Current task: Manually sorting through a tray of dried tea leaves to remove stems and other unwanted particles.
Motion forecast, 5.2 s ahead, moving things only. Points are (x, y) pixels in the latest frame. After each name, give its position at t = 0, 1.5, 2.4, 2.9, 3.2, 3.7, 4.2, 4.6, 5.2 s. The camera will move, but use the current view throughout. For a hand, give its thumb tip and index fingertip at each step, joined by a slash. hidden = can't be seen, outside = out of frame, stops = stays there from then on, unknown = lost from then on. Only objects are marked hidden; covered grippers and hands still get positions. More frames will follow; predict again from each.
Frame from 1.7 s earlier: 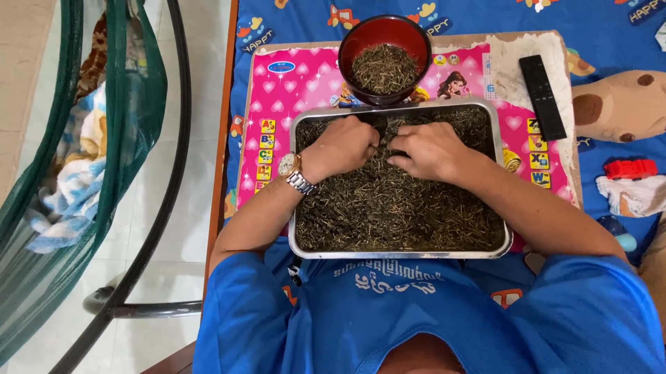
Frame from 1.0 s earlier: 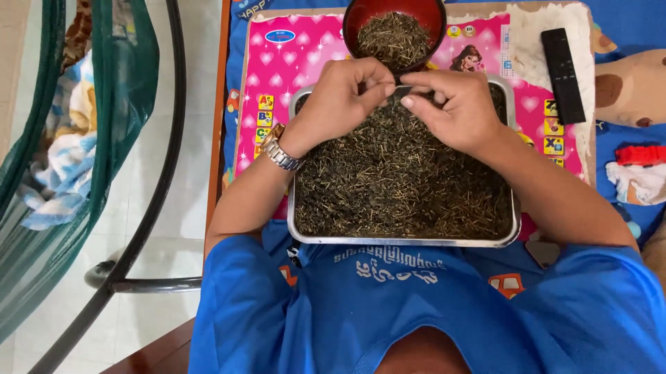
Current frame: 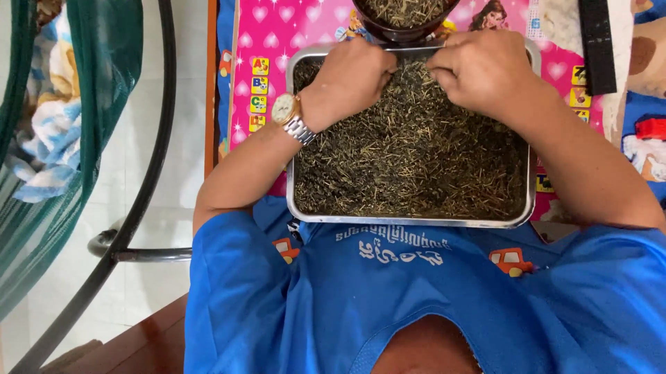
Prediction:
pile of dried tea leaves: (410, 148) (410, 148) (410, 148) (410, 148) (410, 148) (410, 148) (410, 148) (410, 140) (412, 134)
left hand: (377, 67)/(379, 85) (374, 47)/(382, 59) (365, 76)/(374, 81) (374, 24)/(376, 37) (358, 86)/(350, 87) (362, 90)/(363, 102) outside/(373, 7) (386, 96)/(380, 98) (359, 199)/(387, 127)

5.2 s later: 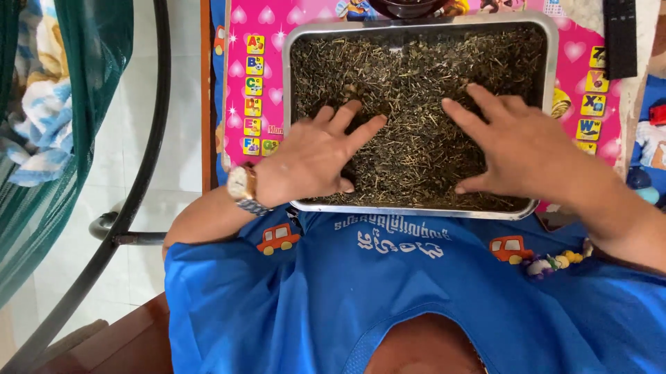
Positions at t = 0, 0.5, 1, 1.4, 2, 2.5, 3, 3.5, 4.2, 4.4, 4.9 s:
pile of dried tea leaves: (414, 123) (413, 127) (414, 137) stops
left hand: (357, 191)/(387, 115) (363, 103)/(377, 69) (379, 80)/(386, 88) (372, 66)/(379, 76) (365, 33)/(381, 54) (383, 84)/(382, 96) (397, 62)/(397, 62) (402, 57)/(412, 45) outside (355, 40)/(367, 57) (382, 90)/(390, 90)
right hand: (452, 192)/(440, 94) (448, 86)/(442, 37) (425, 86)/(423, 81) (434, 65)/(435, 66) (434, 49)/(426, 54) (421, 73)/(419, 75) (415, 74)/(420, 73) (411, 116)/(413, 106) (439, 69)/(432, 60) (443, 43)/(436, 35) (431, 70)/(424, 70)

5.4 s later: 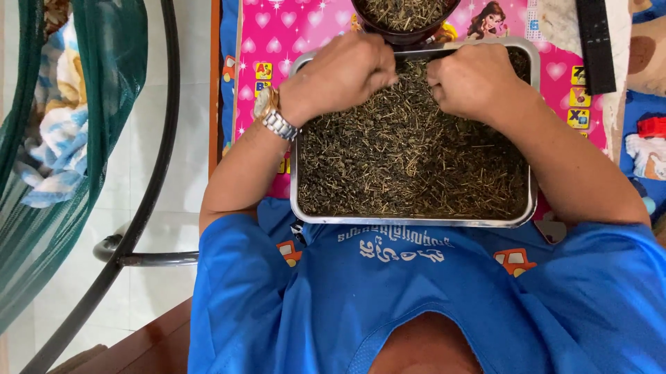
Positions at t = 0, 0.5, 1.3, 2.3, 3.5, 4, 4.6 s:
left hand: (392, 81)/(386, 84) (384, 16)/(378, 29) (373, 75)/(375, 87) (381, 82)/(382, 79) outside (328, 78)/(325, 88) (370, 133)/(367, 115)
right hand: (442, 89)/(442, 91) (446, 78)/(443, 79) (428, 66)/(422, 66) (411, 89)/(413, 84) (415, 66)/(406, 71) (424, 88)/(430, 83) (452, 138)/(464, 86)

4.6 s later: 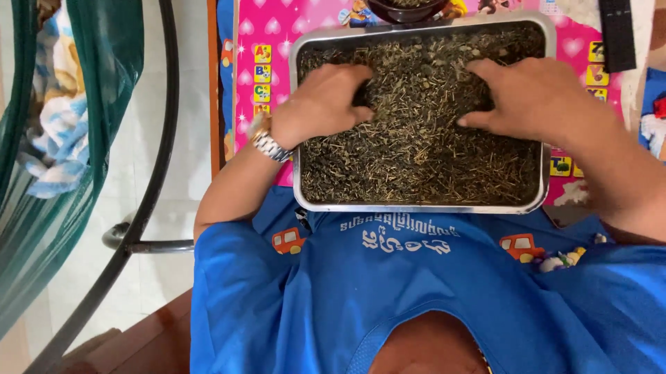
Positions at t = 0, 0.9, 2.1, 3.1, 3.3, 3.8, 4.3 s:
left hand: (374, 120)/(370, 100) (376, 72)/(382, 87) (381, 13)/(379, 27) (365, 102)/(361, 104) (384, 86)/(374, 90) outside/(367, 3) (375, 109)/(373, 110)
right hand: (459, 123)/(473, 68) (447, 73)/(437, 63) (422, 16)/(450, 28) (453, 63)/(450, 51) (459, 60)/(456, 61) (457, 49)/(457, 49) (477, 15)/(495, 28)

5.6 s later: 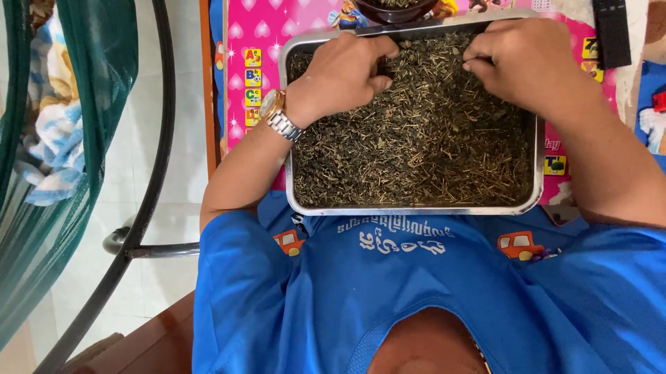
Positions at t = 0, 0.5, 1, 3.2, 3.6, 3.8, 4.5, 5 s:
left hand: (386, 83)/(390, 64) (352, 90)/(359, 98) (348, 85)/(360, 93) (372, 28)/(381, 52) (372, 43)/(374, 58) (368, 50)/(374, 59) (381, 47)/(377, 49) outside/(374, 10)

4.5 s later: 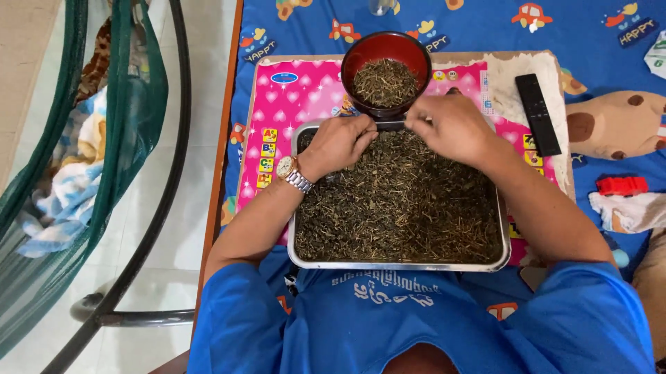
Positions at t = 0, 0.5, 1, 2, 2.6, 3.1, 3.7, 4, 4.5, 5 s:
left hand: (373, 135)/(370, 136) (364, 104)/(368, 111) (378, 113)/(365, 100) (361, 143)/(364, 149) (368, 88)/(361, 97) (384, 149)/(383, 150) (376, 168)/(376, 161) (379, 156)/(380, 150) (373, 160)/(369, 158) (374, 146)/(371, 142)
right hand: (414, 121)/(409, 123) (418, 130)/(411, 118) (412, 149)/(404, 143) (413, 141)/(415, 140) (425, 144)/(418, 147) (416, 117)/(410, 103) (406, 151)/(409, 145) (405, 152)/(406, 149) (405, 155)/(406, 156) (402, 146)/(407, 147)

